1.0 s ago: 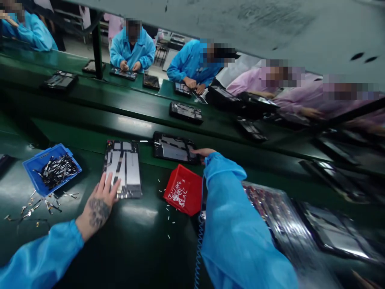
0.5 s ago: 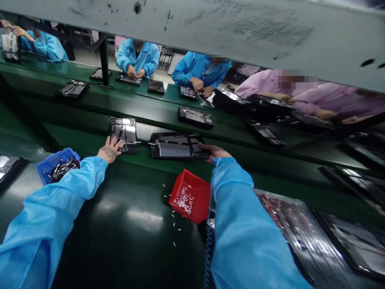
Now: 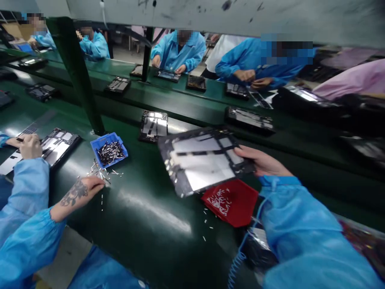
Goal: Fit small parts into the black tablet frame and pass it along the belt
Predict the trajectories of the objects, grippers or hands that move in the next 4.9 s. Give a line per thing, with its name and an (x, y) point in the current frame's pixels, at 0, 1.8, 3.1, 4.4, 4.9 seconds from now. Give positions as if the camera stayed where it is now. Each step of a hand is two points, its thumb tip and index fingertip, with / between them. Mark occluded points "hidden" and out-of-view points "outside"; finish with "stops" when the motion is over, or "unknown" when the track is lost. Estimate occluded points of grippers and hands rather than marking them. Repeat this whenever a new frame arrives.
black tablet frame with silver panels: (205, 160) (165, 202) stops
thin black flex cable: (103, 180) (132, 237) (190, 225) (193, 239) (190, 243)
left hand: (103, 183)/(105, 186) (135, 239)/(131, 241) (191, 241)/(184, 246) (186, 244)/(190, 247) (184, 244)/(190, 248)
right hand: (233, 150)/(221, 150) (206, 280)/(200, 281) (278, 278)/(277, 284) (205, 254)/(214, 272) (201, 250)/(212, 275)

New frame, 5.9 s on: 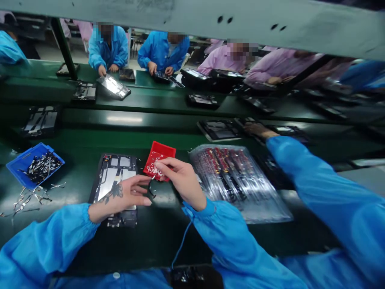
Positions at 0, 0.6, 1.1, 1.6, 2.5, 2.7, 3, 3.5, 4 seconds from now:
thin black flex cable: (150, 188) (160, 157) (155, 162) (156, 160) (155, 169) (152, 168) (138, 165) (127, 163) (114, 176)
left hand: (152, 199)/(151, 179) (159, 157)/(163, 157) (154, 163)/(159, 163) (155, 162)/(159, 166) (154, 171)/(158, 178) (150, 169)/(154, 174) (140, 165)/(142, 167) (129, 166)/(131, 165) (116, 178)/(116, 183)
right hand: (155, 164)/(153, 166) (166, 157)/(163, 157) (167, 152)/(168, 162) (159, 156)/(161, 162) (155, 170)/(157, 174) (164, 160)/(166, 166) (166, 157)/(161, 156) (127, 174)/(128, 175) (114, 173)/(117, 176)

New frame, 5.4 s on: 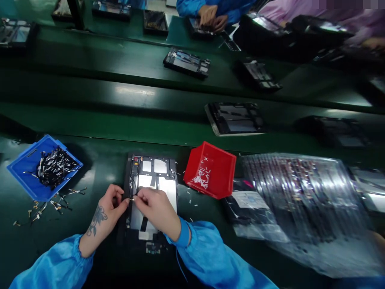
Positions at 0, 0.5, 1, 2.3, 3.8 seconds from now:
thin black flex cable: (131, 199) (132, 193) (140, 184) (139, 183) (138, 180)
left hand: (126, 198)/(122, 195) (126, 198)/(125, 199) (127, 200)/(140, 195) stops
right hand: (137, 196)/(141, 205) (134, 187)/(133, 189) (142, 181)/(142, 184) (139, 175)/(146, 178) (142, 173)/(142, 175)

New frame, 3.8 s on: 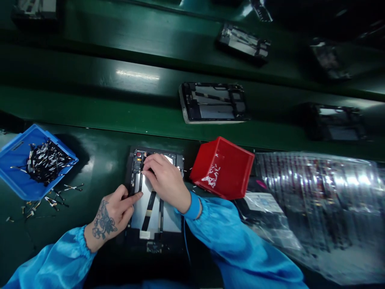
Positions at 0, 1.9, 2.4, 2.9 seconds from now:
black tablet frame with silver panels: (155, 200) hidden (151, 176) (146, 107)
black tablet frame with silver panels: (214, 103) hidden (239, 61) outside
thin black flex cable: (141, 181) (175, 258) (175, 258) hidden

